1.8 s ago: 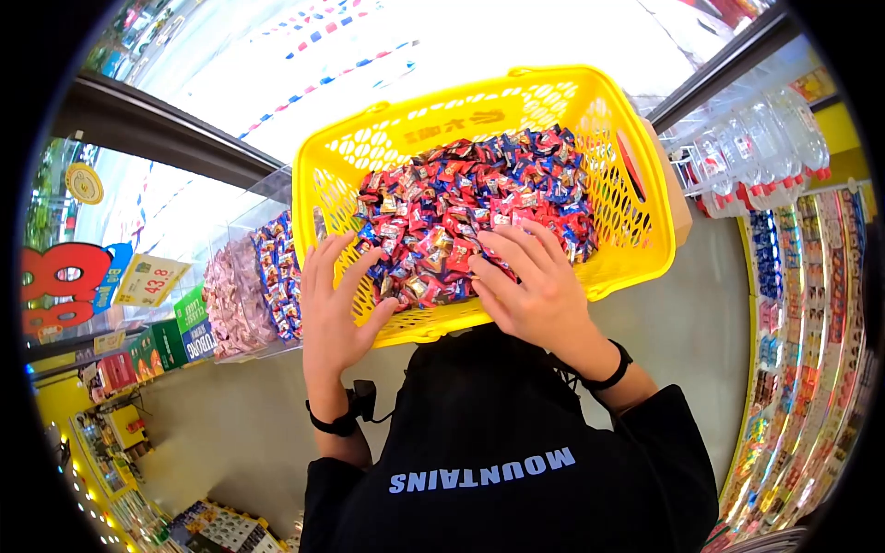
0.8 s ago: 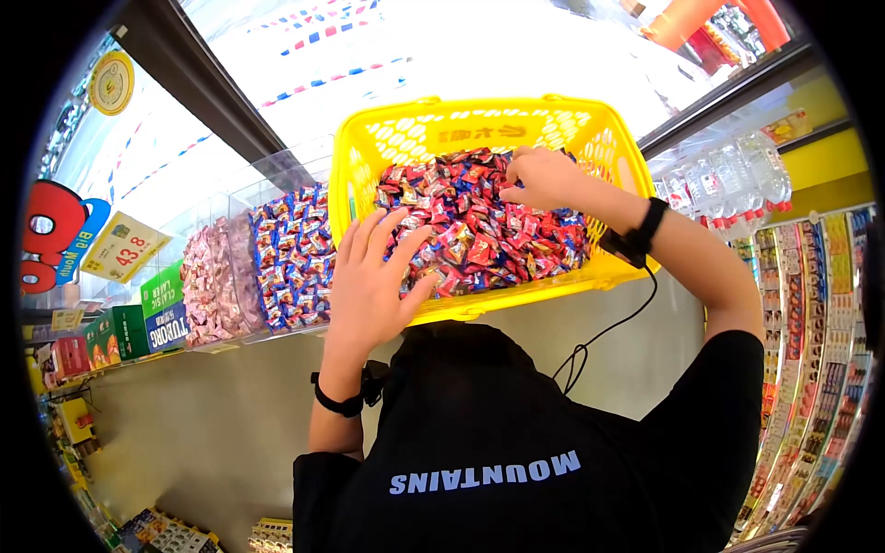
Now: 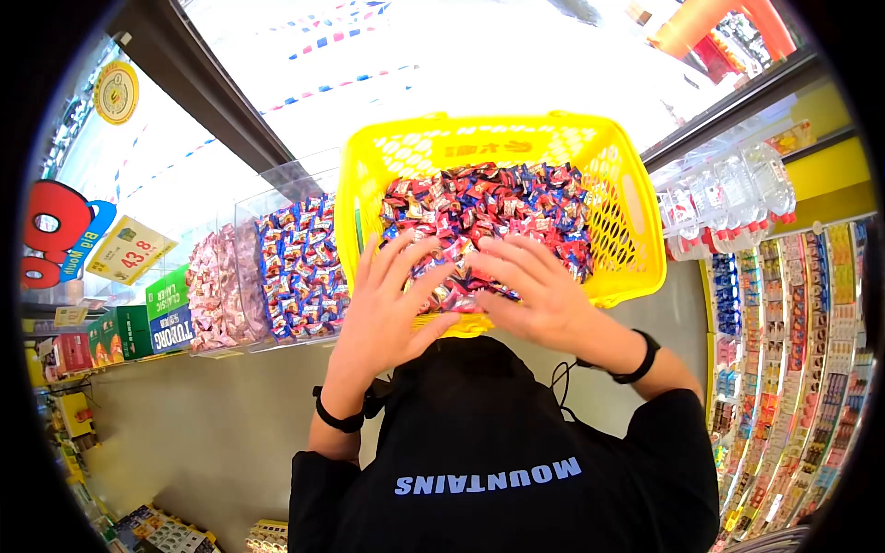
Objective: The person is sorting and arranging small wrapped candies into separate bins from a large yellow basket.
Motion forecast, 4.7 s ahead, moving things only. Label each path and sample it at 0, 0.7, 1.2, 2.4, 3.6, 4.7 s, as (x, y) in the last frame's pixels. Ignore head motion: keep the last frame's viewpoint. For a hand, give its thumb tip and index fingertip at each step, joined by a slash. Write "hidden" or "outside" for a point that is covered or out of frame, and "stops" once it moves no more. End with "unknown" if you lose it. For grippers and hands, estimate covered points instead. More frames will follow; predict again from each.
blue and red wrapped candy: (463, 270) (328, 284) (345, 302) hidden hidden hidden
left hand: (447, 310)/(449, 271) (327, 299)/(317, 282) (344, 313)/(333, 298) (427, 290)/(453, 253) (589, 220)/(586, 214) (320, 336)/(308, 332)
right hand: (489, 307)/(486, 292) (496, 278)/(473, 263) (491, 269)/(474, 257) (545, 279)/(546, 258) (640, 237)/(648, 218) (347, 337)/(350, 328)

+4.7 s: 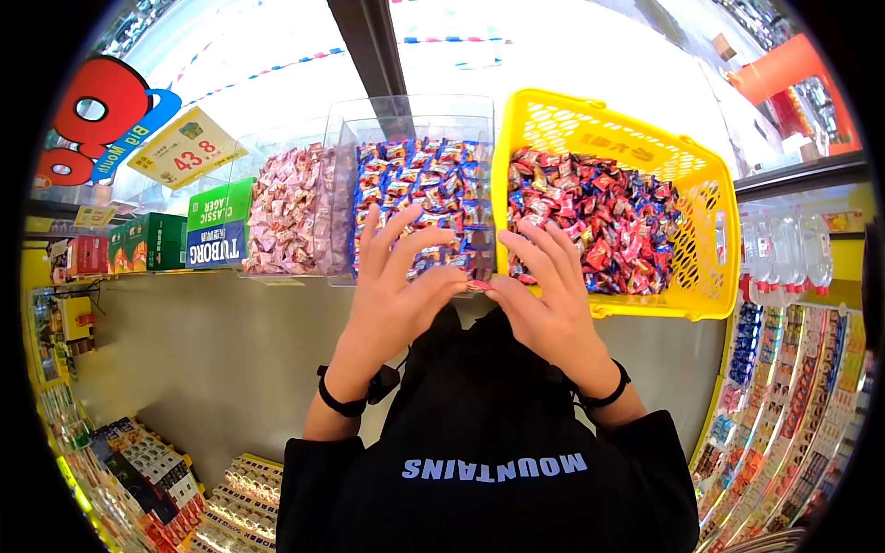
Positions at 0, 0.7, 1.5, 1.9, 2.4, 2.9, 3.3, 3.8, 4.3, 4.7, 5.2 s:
blue and red wrapped candy: (477, 285) (380, 249) hidden hidden hidden hidden hidden hidden hidden hidden hidden
blue and red wrapped candy: hidden hidden hidden hidden hidden hidden hidden (721, 259) (661, 294) (492, 308) (445, 309)
left hand: (456, 285)/(449, 277) (340, 245)/(338, 221) (427, 259)/(424, 258) (526, 275)/(524, 276) (691, 222)/(717, 201) (669, 203)/(670, 197) (646, 200)/(640, 198) (710, 262)/(718, 258) (639, 300)/(656, 290) (483, 319)/(481, 296) (429, 319)/(427, 299)
right hand: (494, 292)/(503, 284) (385, 259)/(391, 254) (481, 300)/(470, 272) (562, 308)/(574, 276) (706, 284)/(719, 267) (713, 277)/(723, 262) (714, 274)/(722, 261) (709, 278)/(724, 261) (669, 303)/(675, 290) (519, 312)/(518, 306) (472, 316)/(466, 304)

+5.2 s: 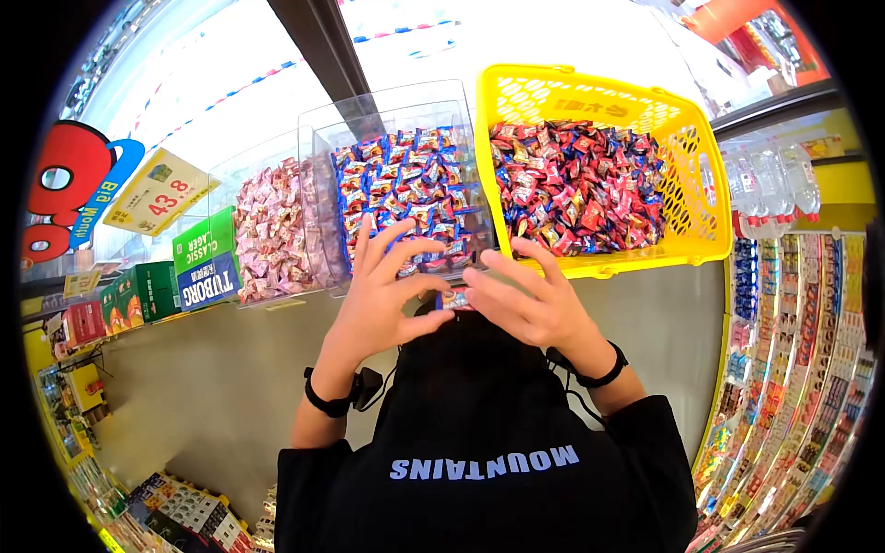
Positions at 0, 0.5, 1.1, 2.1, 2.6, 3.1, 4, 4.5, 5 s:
blue and red wrapped candy: (455, 299) (395, 237) hidden hidden hidden hidden hidden hidden hidden
blue and red wrapped candy: hidden hidden hidden hidden hidden hidden (699, 204) (702, 230) (628, 269)
left hand: (441, 311)/(435, 291) (403, 238)/(400, 210) (447, 241)/(447, 207) (667, 241)/(685, 187) (718, 166)/(736, 132) (635, 194)/(637, 170) (695, 206)/(693, 197) (699, 238)/(699, 224) (615, 281)/(618, 268)
right hand: (484, 300)/(476, 289) (515, 253)/(508, 238) (513, 252)/(509, 227) (692, 239)/(712, 199) (706, 215)/(722, 185) (709, 213)/(722, 186) (703, 215)/(713, 196) (700, 233)/(706, 223) (632, 273)/(641, 258)

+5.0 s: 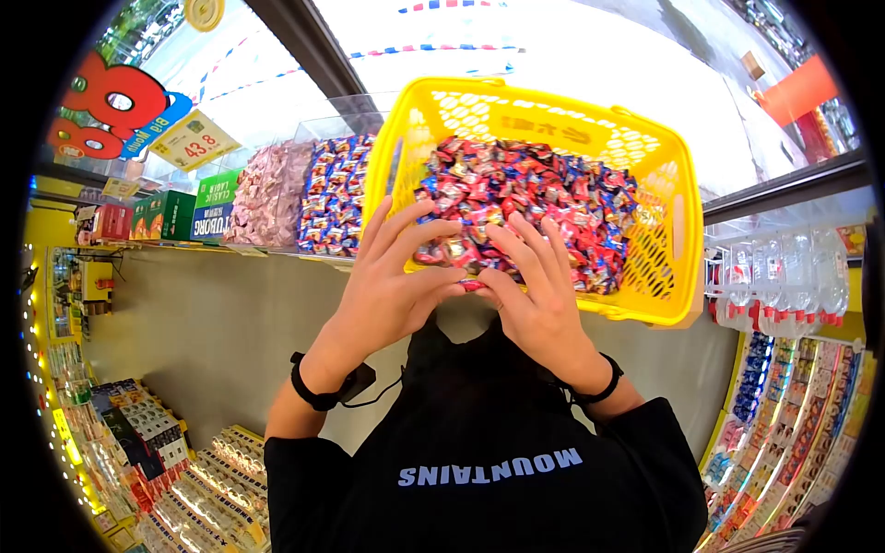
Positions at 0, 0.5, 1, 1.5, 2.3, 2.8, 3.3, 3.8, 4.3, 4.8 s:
blue and red wrapped candy: (472, 285) (296, 258) (299, 225) hidden hidden hidden hidden hidden hidden hidden
left hand: (454, 293)/(451, 277) (290, 257)/(281, 247) (267, 222)/(260, 195) (272, 222)/(265, 195) (378, 260)/(380, 212) (480, 258)/(487, 208) (481, 252)/(487, 210) unknown
right hand: (482, 292)/(492, 276) (306, 269)/(308, 259) (302, 224)/(309, 224) (303, 243)/(296, 221) (398, 280)/(397, 240) (566, 296)/(580, 255) (582, 236)/(589, 213) (597, 248)/(595, 234) (555, 282)/(552, 269) (542, 293)/(538, 275)

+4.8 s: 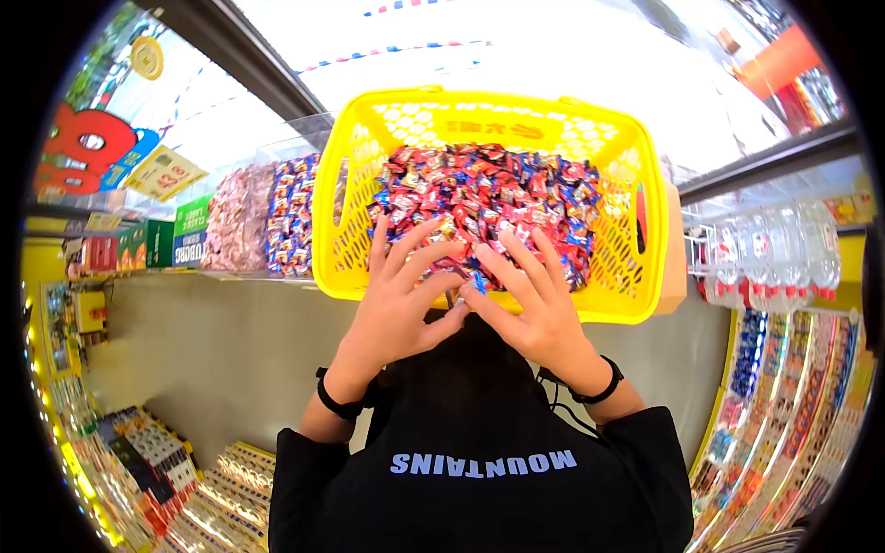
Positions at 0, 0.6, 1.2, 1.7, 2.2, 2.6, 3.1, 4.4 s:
blue and red wrapped candy: (467, 289) (316, 302) (289, 259) (306, 257) hidden hidden hidden hidden
left hand: (461, 303)/(455, 286) (323, 312)/(313, 295) (291, 267)/(285, 252) (305, 268)/(304, 247) (289, 252)/(286, 222) (314, 266)/(315, 226) (455, 282)/(478, 231) (569, 241)/(575, 226)
right hand: (484, 306)/(477, 289) (332, 304)/(326, 295) (308, 256)/(295, 241) (324, 254)/(314, 238) (321, 251)/(312, 232) (331, 270)/(324, 243) (539, 293)/(553, 263) (607, 259)/(620, 236)

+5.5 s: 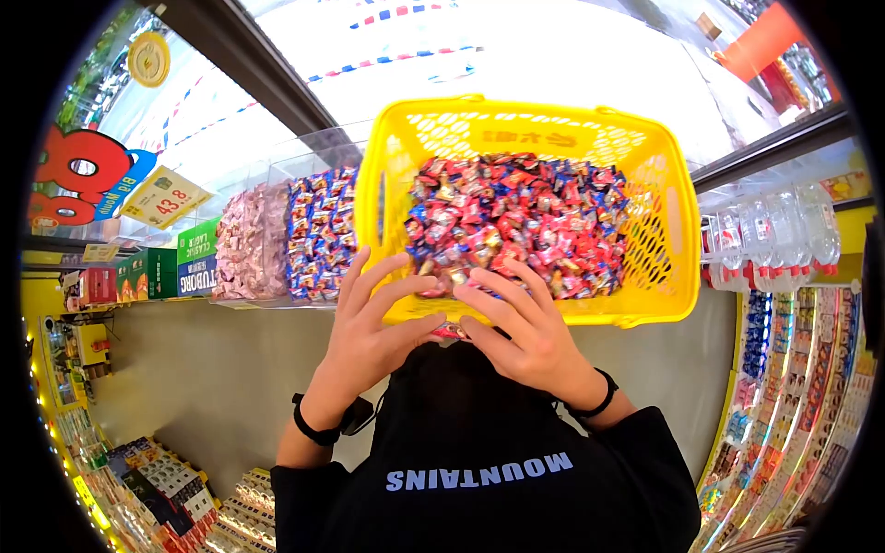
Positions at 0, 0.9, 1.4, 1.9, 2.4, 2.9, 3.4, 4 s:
blue and red wrapped candy: (449, 332) (292, 290) hidden hidden hidden hidden hidden hidden
left hand: (431, 336)/(437, 319) (291, 292)/(282, 284) (273, 246)/(266, 223) (307, 273)/(302, 238) (339, 290)/(329, 238) (489, 278)/(498, 217) (527, 282)/(528, 231) (528, 287)/(526, 237)
right hand: (473, 334)/(474, 321) (312, 318)/(301, 304) (349, 282)/(335, 265) (356, 269)/(340, 252) (373, 292)/(365, 261) (545, 292)/(562, 252) (580, 293)/(588, 257) (563, 194)/(569, 172)

